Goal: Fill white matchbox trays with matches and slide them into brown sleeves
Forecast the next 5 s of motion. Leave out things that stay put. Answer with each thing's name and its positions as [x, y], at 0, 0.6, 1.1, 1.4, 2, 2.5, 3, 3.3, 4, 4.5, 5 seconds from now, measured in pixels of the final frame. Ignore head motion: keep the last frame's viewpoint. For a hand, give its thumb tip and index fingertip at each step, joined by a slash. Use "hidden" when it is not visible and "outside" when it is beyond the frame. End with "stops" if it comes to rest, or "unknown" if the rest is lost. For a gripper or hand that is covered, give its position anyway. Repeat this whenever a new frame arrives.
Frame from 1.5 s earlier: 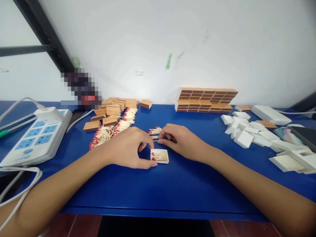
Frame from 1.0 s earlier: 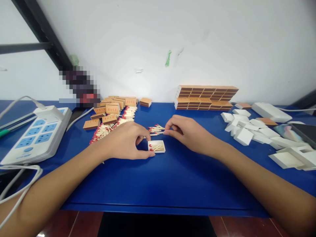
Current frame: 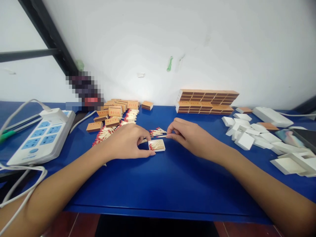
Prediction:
white matchbox tray: [157, 145] [159, 148] [159, 149] [158, 149] [157, 143] [157, 144] [156, 146] [157, 144] [157, 145] [157, 145] [159, 151]
red-tipped match: [162, 136] [158, 145] hidden hidden hidden hidden hidden hidden hidden hidden hidden
red-tipped match: hidden hidden [156, 135] [159, 137] [163, 136] [158, 143] hidden hidden hidden hidden hidden
red-tipped match: hidden hidden hidden hidden hidden hidden [161, 131] [164, 131] [163, 129] [158, 144] hidden
left hand: [154, 154]/[147, 147] [156, 155]/[147, 148] [156, 157]/[149, 150] [155, 155]/[148, 148] [158, 146]/[150, 136] [156, 152]/[153, 138] [155, 151]/[151, 142] [155, 151]/[150, 141] [154, 151]/[150, 142] [153, 152]/[150, 143] [155, 157]/[152, 149]
right hand: [170, 134]/[170, 137] [161, 145]/[164, 148] [161, 135]/[163, 137] [165, 134]/[166, 136] [171, 133]/[171, 135] [165, 141]/[166, 143] [166, 133]/[167, 134] [169, 133]/[170, 134] [169, 131]/[170, 133] [164, 145]/[165, 147] [169, 131]/[169, 133]

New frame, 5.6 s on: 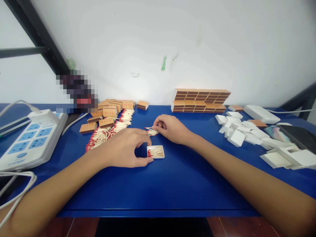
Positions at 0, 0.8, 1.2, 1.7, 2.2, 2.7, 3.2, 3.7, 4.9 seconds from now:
white matchbox tray: [156, 152] [154, 151] [152, 141] [153, 142] [153, 142] [154, 143] [153, 143] stops
red-tipped match: [150, 128] [152, 126] [155, 125] [153, 140] hidden hidden hidden hidden hidden
left hand: [151, 158]/[147, 150] [150, 156]/[146, 149] [149, 147]/[146, 139] [149, 148]/[147, 139] [150, 148]/[148, 141] [151, 148]/[148, 142] [151, 148]/[148, 142] [150, 150]/[146, 144] [153, 151]/[146, 145]
right hand: [153, 127]/[155, 128] [157, 126]/[157, 128] [161, 124]/[162, 126] [160, 139]/[161, 141] [158, 141]/[161, 141] [155, 143]/[158, 145] [158, 143]/[159, 145] [157, 144]/[157, 144] [155, 145]/[160, 146]

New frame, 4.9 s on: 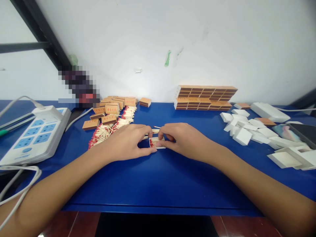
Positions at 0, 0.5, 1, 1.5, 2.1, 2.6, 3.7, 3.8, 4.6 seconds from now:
right hand: [158, 143]/[163, 144] [163, 139]/[163, 144] [165, 129]/[164, 127] [163, 131]/[163, 131] [164, 126]/[166, 129] [166, 126]/[168, 128] [164, 132]/[165, 133] stops

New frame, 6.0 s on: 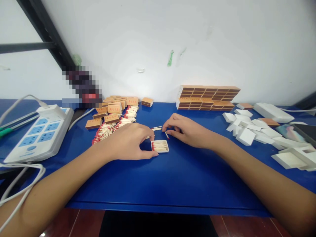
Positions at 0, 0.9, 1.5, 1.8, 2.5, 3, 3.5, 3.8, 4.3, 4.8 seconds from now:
white matchbox tray: [160, 146] [159, 146] [159, 144] [159, 143] [160, 152] [159, 148] [158, 143] [157, 138] [157, 137] [158, 141]
red-tipped match: hidden hidden hidden [156, 128] [156, 128] [157, 127] [159, 126] [164, 123] [157, 135] hidden
left hand: [156, 153]/[150, 145] [157, 152]/[149, 145] [156, 151]/[148, 144] [156, 150]/[148, 142] [156, 161]/[150, 151] [156, 156]/[148, 148] [156, 150]/[148, 143] [155, 145]/[148, 139] [156, 143]/[148, 136] [157, 146]/[145, 143]
right hand: [169, 131]/[165, 133] [165, 129]/[165, 132] [161, 129]/[161, 129] [162, 128]/[164, 131] [155, 133]/[156, 134] [163, 127]/[162, 127] [164, 124]/[165, 126] [169, 122]/[170, 125] [163, 132]/[164, 135] [160, 139]/[153, 143]

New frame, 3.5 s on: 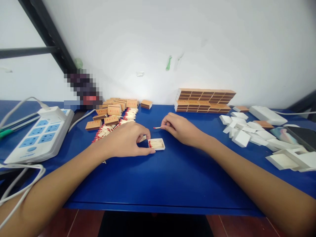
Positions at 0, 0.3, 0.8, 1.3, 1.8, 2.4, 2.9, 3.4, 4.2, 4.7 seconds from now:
white matchbox tray: [157, 144] [156, 139] [155, 138] [156, 142] [157, 141] [145, 119] [145, 119] [156, 143] stops
red-tipped match: [157, 128] [162, 125] [155, 136] hidden hidden hidden hidden hidden hidden hidden
small bunch of matches: hidden hidden hidden hidden hidden [143, 138] [154, 135] [160, 132] stops
left hand: [155, 151]/[146, 144] [153, 145]/[146, 140] [154, 143]/[147, 137] [156, 147]/[144, 144] [155, 147]/[148, 142] [144, 126]/[136, 122] [144, 125]/[136, 122] [152, 149]/[148, 141] stops
right hand: [163, 126]/[163, 128] [167, 124]/[169, 126] [162, 133]/[163, 136] [158, 140]/[151, 144] [163, 139]/[165, 141] [155, 133]/[153, 132] [157, 135]/[160, 136] [165, 133]/[166, 135] [161, 137]/[162, 139] [163, 130]/[164, 132]

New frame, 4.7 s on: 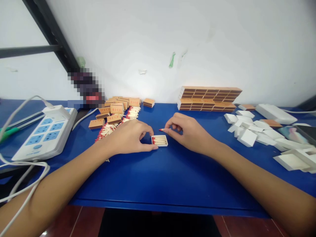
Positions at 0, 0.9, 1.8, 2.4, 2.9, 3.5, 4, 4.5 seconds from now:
white matchbox tray: [159, 141] [159, 141] [159, 141] [159, 140] [148, 115] [147, 114] [148, 116] [149, 117]
left hand: [157, 147]/[151, 140] [157, 146]/[151, 140] [157, 146]/[151, 140] [156, 145]/[150, 139] [147, 122]/[140, 118] [146, 119]/[140, 118] [147, 121]/[140, 118] [147, 122]/[141, 119]
right hand: [166, 130]/[166, 132] [169, 130]/[170, 132] [170, 131]/[171, 133] [166, 134]/[165, 136] [162, 134]/[163, 138] [146, 140]/[144, 140] [148, 140]/[149, 144] [148, 144]/[148, 145]

